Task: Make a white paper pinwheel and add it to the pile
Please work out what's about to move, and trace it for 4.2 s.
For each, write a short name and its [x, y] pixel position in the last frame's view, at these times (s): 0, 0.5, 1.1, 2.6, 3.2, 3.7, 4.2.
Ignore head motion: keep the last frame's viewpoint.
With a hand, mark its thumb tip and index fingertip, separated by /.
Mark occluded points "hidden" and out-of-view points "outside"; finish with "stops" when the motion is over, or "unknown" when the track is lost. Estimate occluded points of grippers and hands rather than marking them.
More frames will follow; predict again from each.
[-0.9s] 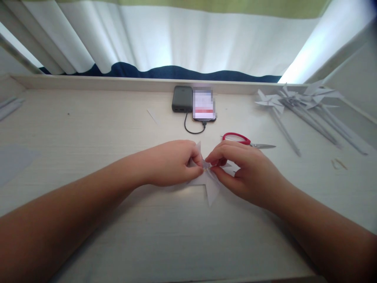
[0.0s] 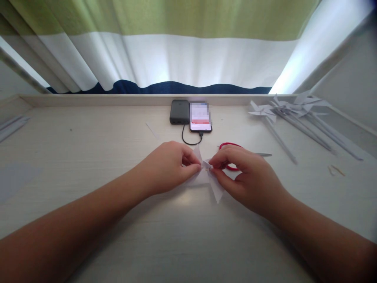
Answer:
white paper pinwheel head: [207, 171] [208, 166] [210, 161] [212, 159] [213, 160] [215, 160] [214, 157]
left hand: [200, 168]/[201, 172] [200, 161]/[198, 163] [203, 158]/[204, 160] [209, 157]/[214, 160] [208, 162]/[211, 161] [208, 160]/[214, 159] [208, 157]/[212, 161]
right hand: [219, 170]/[213, 170] [221, 167]/[215, 167] [226, 164]/[220, 163] [228, 168]/[223, 167] [227, 170]/[222, 171] [229, 171]/[223, 172] [229, 169]/[221, 168]

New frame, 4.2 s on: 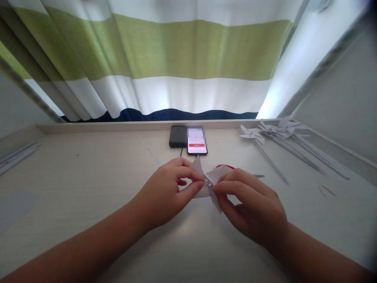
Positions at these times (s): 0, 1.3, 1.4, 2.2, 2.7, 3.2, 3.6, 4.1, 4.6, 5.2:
left hand: [203, 184]/[207, 187] [200, 182]/[206, 184] [200, 182]/[205, 184] [203, 187]/[207, 184] [203, 187]/[210, 181] [204, 187]/[207, 187] [203, 187]/[208, 186] [202, 186]/[207, 188] [204, 187]/[205, 189] [208, 189]/[194, 163]
right hand: [222, 195]/[215, 194] [223, 194]/[216, 195] [223, 193]/[217, 196] [225, 195]/[219, 199] [223, 197]/[219, 201] [221, 198]/[218, 205] [220, 199]/[216, 204] [218, 206]/[213, 206] [221, 203]/[216, 204] [218, 202]/[214, 202]

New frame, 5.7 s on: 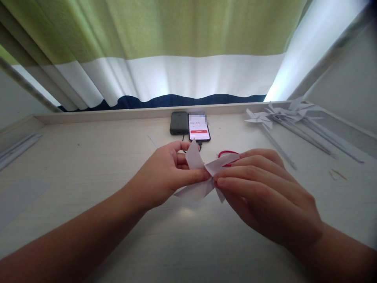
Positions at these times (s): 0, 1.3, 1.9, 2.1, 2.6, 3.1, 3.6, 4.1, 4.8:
left hand: [213, 174]/[204, 152] [207, 177]/[211, 167] [213, 174]/[215, 165] [216, 179]/[215, 167] [216, 179]/[214, 166] [217, 181]/[213, 169] [211, 182]/[213, 171] [209, 172]/[206, 161] [210, 172]/[207, 164]
right hand: [225, 191]/[219, 188] [223, 182]/[218, 179] [218, 183]/[213, 179] [218, 182]/[214, 177] [220, 182]/[213, 175] [219, 180]/[214, 179] [217, 182]/[212, 181] [220, 174]/[223, 163] [215, 168]/[213, 180]

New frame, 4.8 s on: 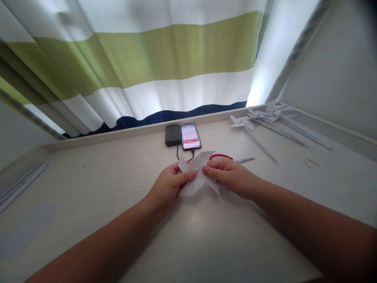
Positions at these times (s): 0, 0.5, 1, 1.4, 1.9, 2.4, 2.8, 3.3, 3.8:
white paper pinwheel head: [199, 172] [200, 175] [202, 177] [205, 184] [203, 181] [204, 182] [205, 186] [197, 171] [204, 165]
left hand: [199, 174]/[197, 168] [199, 174]/[199, 168] [201, 175]/[199, 166] [206, 181]/[202, 174] [197, 170]/[195, 171] [203, 178]/[200, 177] [207, 186]/[207, 179] [197, 172]/[197, 170] [181, 161]/[192, 162]
right hand: [202, 170]/[203, 181] [203, 174]/[210, 187] [204, 175]/[212, 188] [206, 167]/[205, 174] [207, 165]/[205, 168] [205, 169]/[205, 170] [203, 173]/[204, 174] [208, 176]/[205, 170] [207, 165]/[204, 164]

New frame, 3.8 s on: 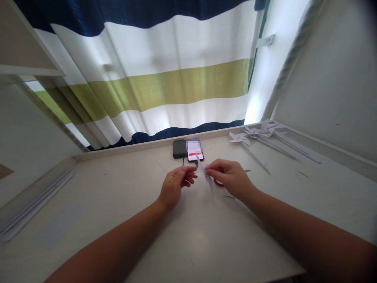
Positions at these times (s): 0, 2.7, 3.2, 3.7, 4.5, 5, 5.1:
white paper pinwheel head: [205, 173] hidden [216, 160] [246, 139] [261, 137] stops
rolled white paper stick: hidden hidden [137, 176] [210, 144] [218, 152] [215, 153] [214, 153]
left hand: [187, 169]/[195, 171] [25, 234]/[22, 229] [134, 195]/[132, 197] [212, 168]/[216, 162] [213, 165]/[217, 161] [209, 167]/[213, 159] [209, 168]/[212, 160]

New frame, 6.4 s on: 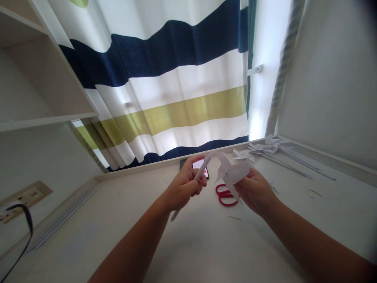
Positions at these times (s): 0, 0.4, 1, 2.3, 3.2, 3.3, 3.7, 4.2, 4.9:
white paper pinwheel head: [230, 173] [234, 171] [236, 171] [235, 170] [232, 166] [232, 165] [233, 161] [240, 164] [230, 181]
rolled white paper stick: [191, 186] [198, 189] [204, 191] [206, 191] [204, 215] [201, 229] [210, 230] [201, 203] [207, 187]
left hand: [201, 184]/[205, 158] [213, 181]/[218, 168] [220, 189]/[223, 173] [213, 174]/[216, 167] [187, 225]/[191, 224] [181, 246]/[188, 246] [215, 235]/[217, 223] [216, 195]/[218, 193] [210, 173]/[212, 164]
right hand: [230, 173]/[229, 172] [232, 173]/[231, 170] [234, 173]/[231, 170] [234, 175]/[234, 173] [233, 171]/[233, 171] [233, 170]/[233, 170] [233, 167]/[234, 168] [239, 167]/[240, 168] [232, 181]/[235, 184]

